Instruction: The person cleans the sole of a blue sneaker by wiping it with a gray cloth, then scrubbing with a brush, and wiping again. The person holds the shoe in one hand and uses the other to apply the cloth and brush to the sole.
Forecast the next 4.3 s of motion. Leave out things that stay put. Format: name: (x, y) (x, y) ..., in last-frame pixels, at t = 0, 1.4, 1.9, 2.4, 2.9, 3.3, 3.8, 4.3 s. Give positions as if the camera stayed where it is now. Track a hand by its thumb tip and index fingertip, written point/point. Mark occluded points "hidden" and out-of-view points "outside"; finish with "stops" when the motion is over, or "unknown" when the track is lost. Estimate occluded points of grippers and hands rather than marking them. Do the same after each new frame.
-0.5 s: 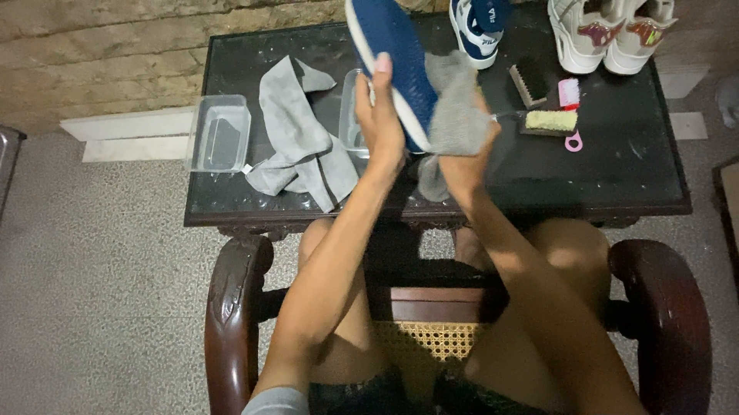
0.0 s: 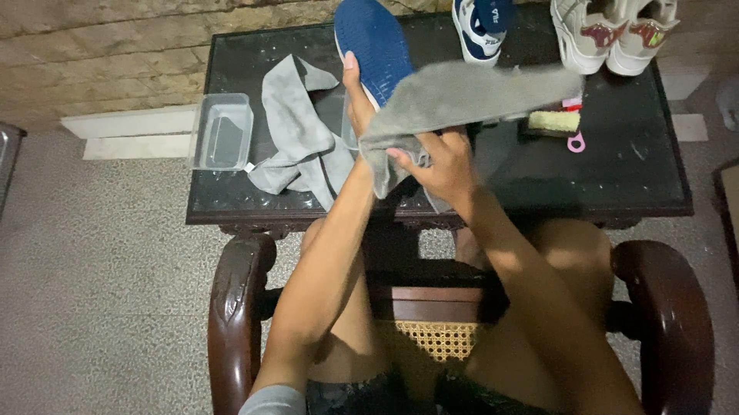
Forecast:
blue-soled sneaker: (376, 55) (389, 60) (436, 78) (411, 72) (439, 80) (396, 71) (398, 71) (366, 63)
darker gray cloth: (456, 104) (419, 126) (483, 87) (466, 142) (463, 158) stops
wooden brush with yellow bristles: (552, 122) (552, 122) (552, 122) (552, 122) (552, 122) (550, 120) (551, 105) (499, 76)
left hand: (348, 58)/(386, 67) (362, 53)/(391, 57) (411, 77)/(430, 68) (375, 63)/(408, 60) (407, 81)/(429, 85) (354, 64)/(418, 70) (353, 59)/(415, 59) (322, 52)/(381, 53)
right hand: (391, 153)/(411, 130) (419, 134)/(420, 140) (477, 99)/(470, 95) (482, 116)/(463, 98) (470, 82)/(478, 82) (540, 140)/(549, 104) (536, 117)/(563, 98) (510, 71)/(506, 55)

